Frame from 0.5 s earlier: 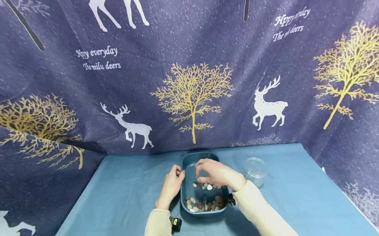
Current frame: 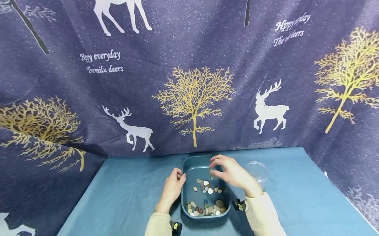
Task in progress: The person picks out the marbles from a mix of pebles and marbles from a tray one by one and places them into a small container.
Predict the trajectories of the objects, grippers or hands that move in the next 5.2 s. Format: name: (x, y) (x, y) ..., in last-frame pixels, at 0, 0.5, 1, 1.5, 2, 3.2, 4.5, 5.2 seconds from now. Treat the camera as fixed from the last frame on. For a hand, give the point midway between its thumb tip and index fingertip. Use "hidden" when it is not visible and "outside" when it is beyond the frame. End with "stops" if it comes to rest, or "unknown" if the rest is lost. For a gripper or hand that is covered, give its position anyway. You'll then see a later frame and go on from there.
clear glass marble: (211, 170) (233, 163) (253, 165) (254, 170) (253, 172) hidden hidden hidden
right hand: (209, 173) (233, 165) (252, 166) (253, 171) (253, 174) (255, 168) (204, 197) (205, 204)

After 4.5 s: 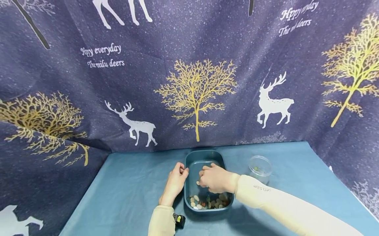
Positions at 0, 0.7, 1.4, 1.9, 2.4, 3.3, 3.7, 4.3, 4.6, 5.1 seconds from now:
blue glass marble: hidden hidden (202, 185) (205, 172) (214, 165) (246, 157) (252, 159) (253, 165) stops
right hand: (206, 191) (208, 198) (202, 190) (204, 176) (213, 167) (245, 159) (252, 161) (253, 167) stops

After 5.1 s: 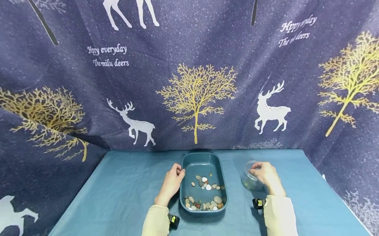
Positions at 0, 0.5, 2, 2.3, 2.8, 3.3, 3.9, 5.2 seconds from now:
dark glass marble: (195, 203) (195, 203) hidden hidden hidden hidden (191, 193) (215, 170)
right hand: (251, 171) (253, 167) (194, 193) (197, 203) (191, 205) (187, 205) (190, 199) (214, 173)

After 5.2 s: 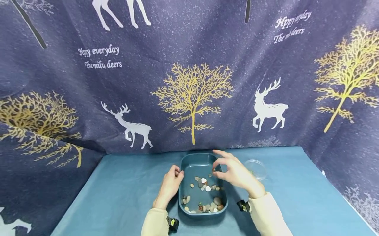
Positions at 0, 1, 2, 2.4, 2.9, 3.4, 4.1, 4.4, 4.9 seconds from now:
dark glass marble: (213, 171) (246, 164) (250, 169) hidden hidden hidden hidden hidden hidden
right hand: (213, 174) (246, 166) (250, 172) (251, 168) (233, 161) (206, 185) (197, 205) stops

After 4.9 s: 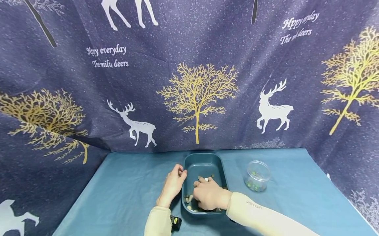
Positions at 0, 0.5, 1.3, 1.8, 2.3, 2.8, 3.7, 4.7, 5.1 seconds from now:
green glass marble: hidden hidden (204, 174) (224, 162) (246, 160) (253, 166) (253, 169) hidden hidden
right hand: (200, 206) (198, 207) (204, 177) (225, 164) (246, 161) (253, 167) (252, 171) (253, 158) (245, 158)

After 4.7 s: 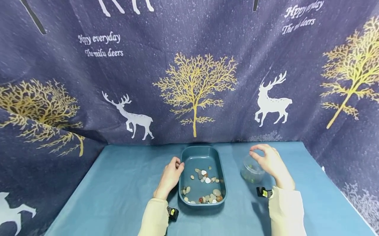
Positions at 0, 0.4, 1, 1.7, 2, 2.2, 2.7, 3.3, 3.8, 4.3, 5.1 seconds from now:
red glass marble: (201, 200) (201, 200) (201, 200) hidden hidden hidden (197, 174) (219, 157) (236, 153) (249, 152) (252, 160)
right hand: (250, 152) (242, 152) (210, 173) (202, 199) (200, 203) (201, 202) (197, 179) (219, 160) (236, 154) (249, 154) (252, 162)

